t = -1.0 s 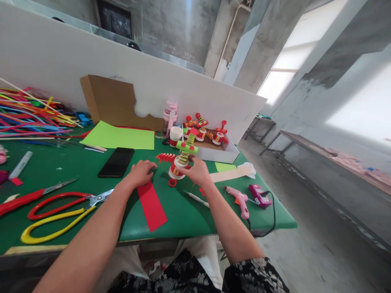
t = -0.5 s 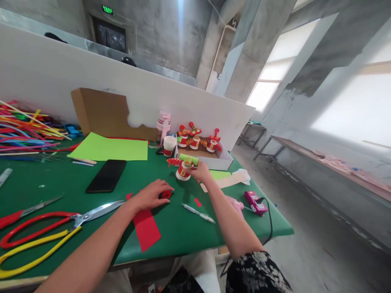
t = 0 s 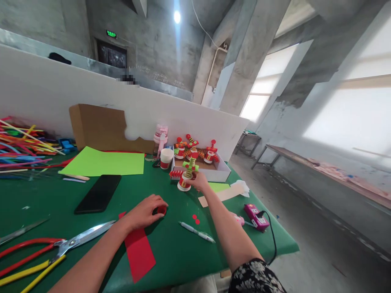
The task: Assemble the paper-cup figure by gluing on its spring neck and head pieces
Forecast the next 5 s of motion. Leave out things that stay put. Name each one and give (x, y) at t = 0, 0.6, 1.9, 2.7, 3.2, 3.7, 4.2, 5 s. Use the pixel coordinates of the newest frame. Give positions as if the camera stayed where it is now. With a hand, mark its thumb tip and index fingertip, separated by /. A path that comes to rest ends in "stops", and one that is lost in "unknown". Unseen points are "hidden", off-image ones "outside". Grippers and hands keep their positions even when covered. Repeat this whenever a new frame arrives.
small round red lid: (162, 210) (161, 210) (161, 210) (160, 210) (166, 217) (170, 237) stops
left hand: (163, 214)/(167, 210) (163, 214)/(167, 209) (162, 214)/(167, 210) (162, 214)/(163, 212) (170, 223)/(169, 219) (168, 241)/(171, 223) (172, 240)/(173, 231) (190, 159)/(186, 149)
right hand: (184, 181)/(185, 175) (185, 179)/(189, 171) (193, 164)/(193, 162) (223, 181)/(220, 178) (224, 259)/(215, 253) outside outside (201, 180)/(200, 174)

